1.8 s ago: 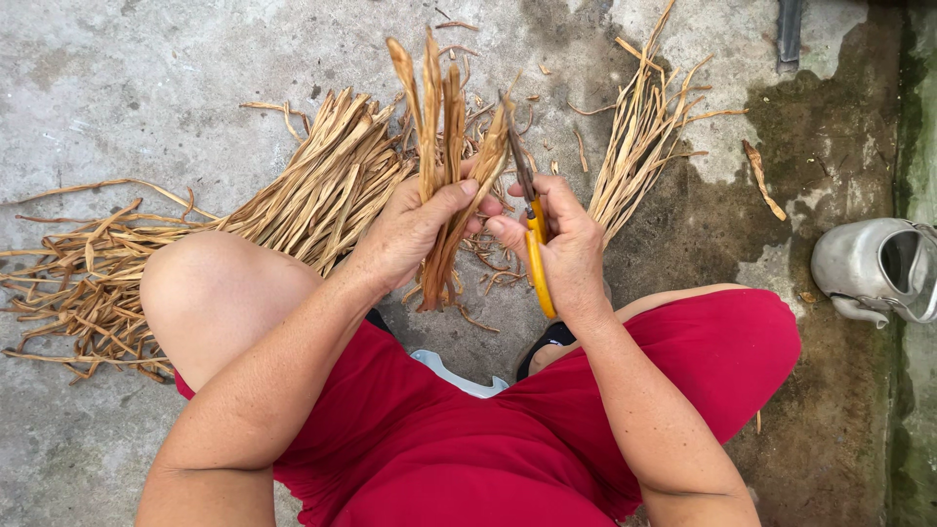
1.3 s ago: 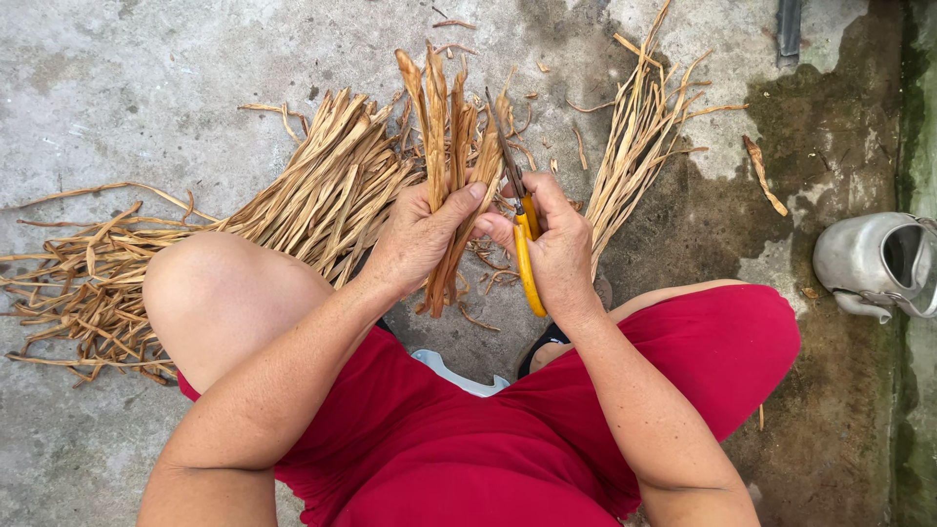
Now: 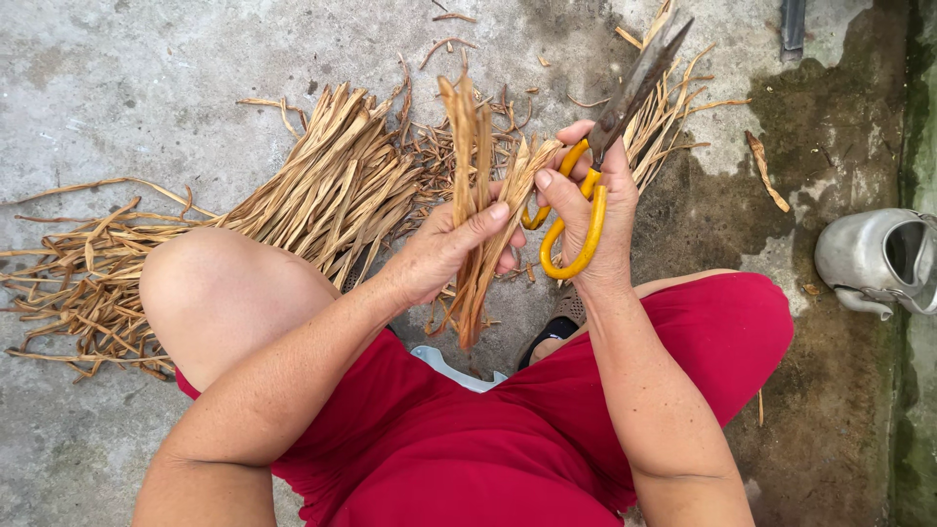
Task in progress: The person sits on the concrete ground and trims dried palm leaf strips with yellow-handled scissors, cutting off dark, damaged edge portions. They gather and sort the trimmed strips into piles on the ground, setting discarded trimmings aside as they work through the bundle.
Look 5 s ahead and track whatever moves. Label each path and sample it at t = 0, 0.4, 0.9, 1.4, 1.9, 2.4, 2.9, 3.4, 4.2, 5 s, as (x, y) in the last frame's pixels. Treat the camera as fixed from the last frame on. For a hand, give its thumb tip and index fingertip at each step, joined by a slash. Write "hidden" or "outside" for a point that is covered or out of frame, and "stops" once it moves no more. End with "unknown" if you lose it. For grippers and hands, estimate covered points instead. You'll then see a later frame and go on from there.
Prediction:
yellow-handled scissors: (594, 161) (596, 180) (573, 172) (606, 162) (556, 201) (550, 202) (547, 201) (592, 178) (570, 170) (528, 201)
bunch of narrow dried leaf strips: (477, 212) (471, 209) (485, 217) (461, 198) (410, 171) (408, 163) (414, 168) (415, 174) (486, 213) (453, 175)
left hand: (498, 208)/(523, 200) (501, 210)/(507, 208) (513, 217)/(528, 208) (492, 212)/(493, 203) (456, 183)/(447, 171) (450, 179)/(446, 167) (455, 188)/(450, 175) (455, 187)/(457, 183) (524, 231)/(519, 199) (474, 168)/(474, 157)
right hand: (540, 176)/(566, 135) (538, 181)/(574, 146) (529, 177)/(567, 139) (551, 173)/(576, 132) (515, 228)/(532, 180) (514, 224)/(530, 199) (507, 221)/(527, 197) (544, 184)/(562, 162) (521, 179)/(552, 146) (476, 221)/(514, 158)

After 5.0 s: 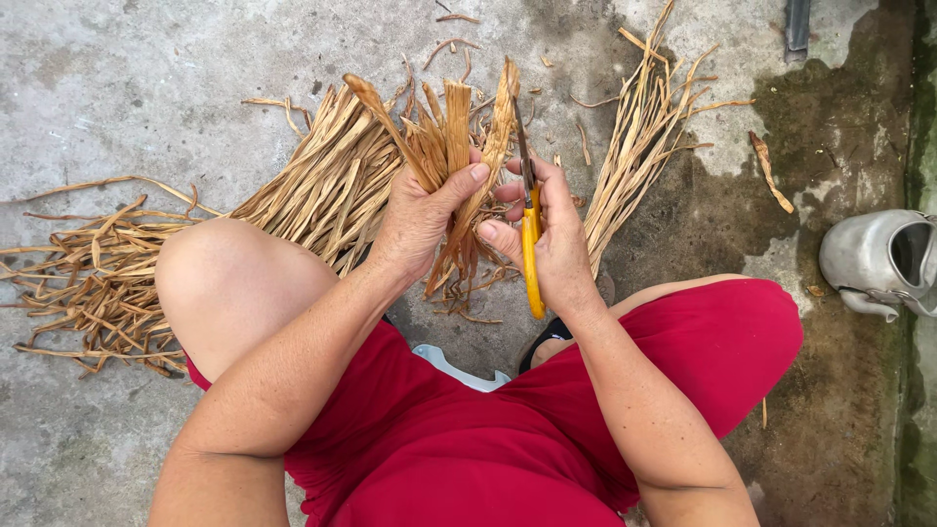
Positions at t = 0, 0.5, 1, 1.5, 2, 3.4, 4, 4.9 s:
yellow-handled scissors: (530, 205) (541, 198) (530, 205) (567, 184) (574, 195) (590, 186) (557, 221) (642, 146)
bunch of narrow dried leaf strips: (455, 179) (446, 180) (458, 187) (463, 202) (478, 220) (444, 199) (456, 215) (535, 202)
left hand: (477, 172)/(477, 161) (470, 172)/(470, 161) (481, 182)/(481, 170) (488, 193)/(496, 183) (511, 212)/(510, 211) (475, 204)/(470, 196) (498, 244)/(496, 209) (517, 241)/(505, 228)
right hand: (478, 225)/(516, 163) (490, 217)/(525, 162) (480, 227)/(512, 179) (525, 189)/(546, 164) (518, 200)/(560, 159) (541, 200)/(558, 168) (517, 238)/(542, 169) (594, 155)/(641, 109)

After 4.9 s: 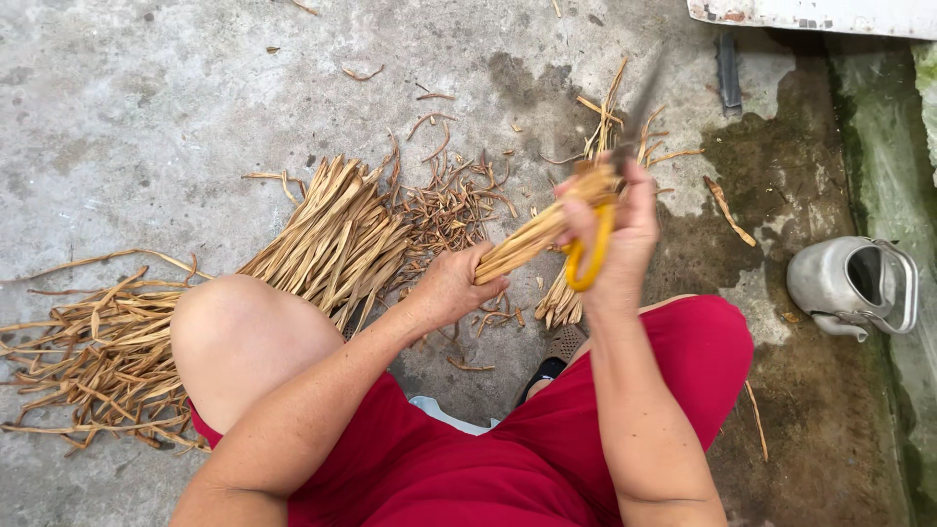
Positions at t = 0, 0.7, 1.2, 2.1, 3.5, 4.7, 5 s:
yellow-handled scissors: (608, 190) (671, 183) (541, 248) (507, 259) (474, 289) (483, 283) (486, 286)
bunch of narrow dried leaf strips: (520, 246) (407, 211) (314, 154) (316, 174) (302, 187) (322, 199) (311, 199)
left hand: (506, 284)/(495, 272) (381, 152)/(407, 171) (181, 127)/(206, 94) (187, 146)/(211, 122) (149, 155)/(169, 130) (194, 156)/(221, 139) (183, 156)/(204, 140)
right hand: (567, 201)/(602, 161) (656, 178)/(667, 152) (521, 273)/(521, 225) (492, 263)/(480, 249) (456, 296)/(452, 283) (462, 293)/(464, 271) (464, 290)/(463, 275)

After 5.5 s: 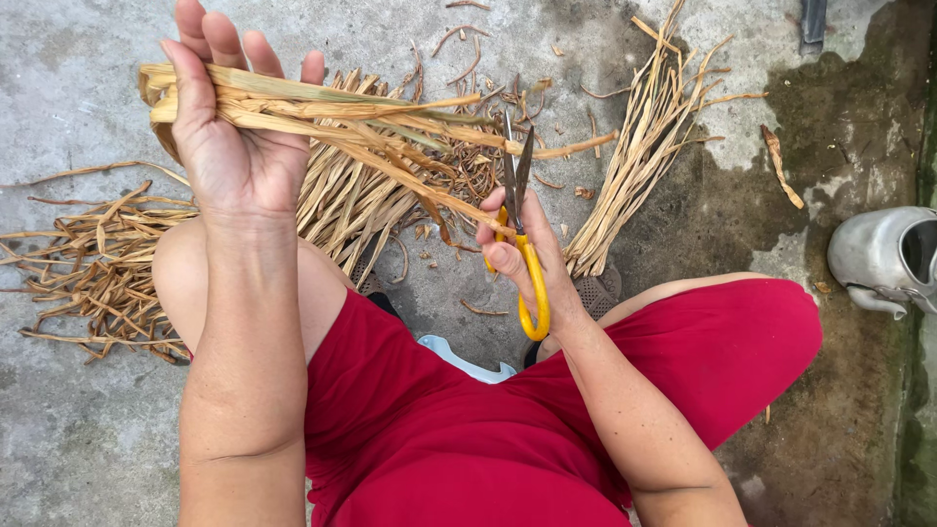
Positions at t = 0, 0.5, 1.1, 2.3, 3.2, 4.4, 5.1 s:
yellow-handled scissors: (515, 231) (506, 226) (507, 231) (478, 273) (490, 214) (426, 305) (451, 254)
bunch of narrow dried leaf strips: (310, 114) (330, 121) (291, 107) (234, 81) (273, 106) hidden (288, 105)
left hand: (163, 55)/(187, 34) (196, 68)/(218, 40) (133, 64)/(147, 38) (36, 57)/(53, 42) (78, 55)/(107, 53) unknown
right hand: (490, 252)/(489, 207) (476, 241)/(482, 201) (498, 224)/(480, 214) (462, 273)/(457, 261) (480, 204)/(472, 195) (433, 305)/(400, 304) (469, 234)/(435, 261)

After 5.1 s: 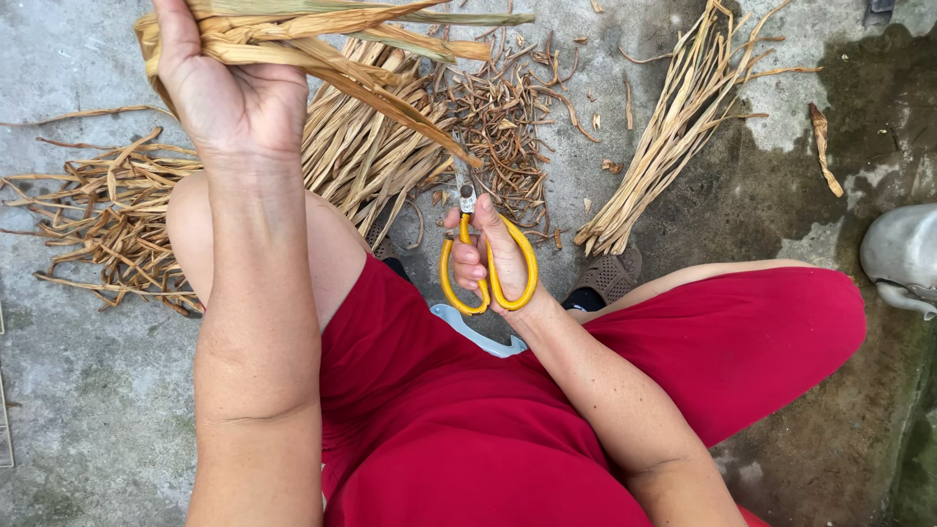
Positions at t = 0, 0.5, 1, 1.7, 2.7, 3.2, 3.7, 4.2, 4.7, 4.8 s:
yellow-handled scissors: (471, 220) (500, 195) (516, 183) (510, 145) (677, 172) (852, 228) (920, 273) (894, 281) (879, 257) (869, 254)
bunch of narrow dried leaf strips: (307, 47) (328, 57) (320, 55) (466, 116) (421, 61) (550, 89) (634, 107) (693, 120) (670, 95) (670, 95)
left hand: outside outside outside (446, 44)/(487, 36) outside unknown
right hand: (492, 200)/(454, 226) (516, 183)/(474, 189) (529, 174)/(499, 191) (479, 169)/(517, 102) (645, 195)/(668, 148) (820, 237)/(871, 208) (879, 278)/(930, 247) (854, 293)/(903, 249) (845, 274)/(889, 226) (841, 278)/(879, 239)

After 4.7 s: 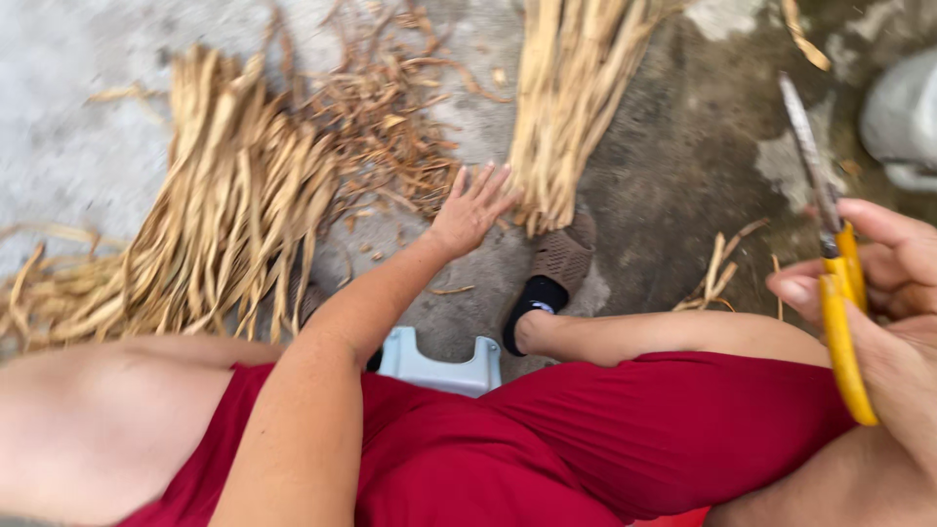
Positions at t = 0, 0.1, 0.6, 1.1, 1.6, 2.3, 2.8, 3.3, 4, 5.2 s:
yellow-handled scissors: (836, 256) (830, 236) (754, 146) (642, 141) (573, 161) (367, 209) (410, 163) (463, 178) (451, 206) (406, 228)
bunch of broad dried leaf strips: hidden hidden (194, 153) (175, 152) outside (347, 252) (340, 236) (327, 230) (250, 213) (253, 221)
left hand: (491, 209)/(527, 176) (447, 189)/(469, 152) (209, 163)/(127, 127) (201, 162)/(170, 149) (4, 105)/(4, 95) (398, 318)/(377, 238) (385, 264)/(408, 213) (356, 246)/(388, 204) (291, 218)/(289, 180) (245, 214)/(296, 171)
right hand: (795, 285)/(848, 208) (798, 274)/(843, 210) (712, 182)/(751, 132) (610, 179)/(643, 111) (540, 205)/(556, 111) (302, 261)/(316, 145) (360, 212)/(387, 104) (386, 207)/(412, 139) (383, 234)/(398, 135) (353, 268)/(370, 189)

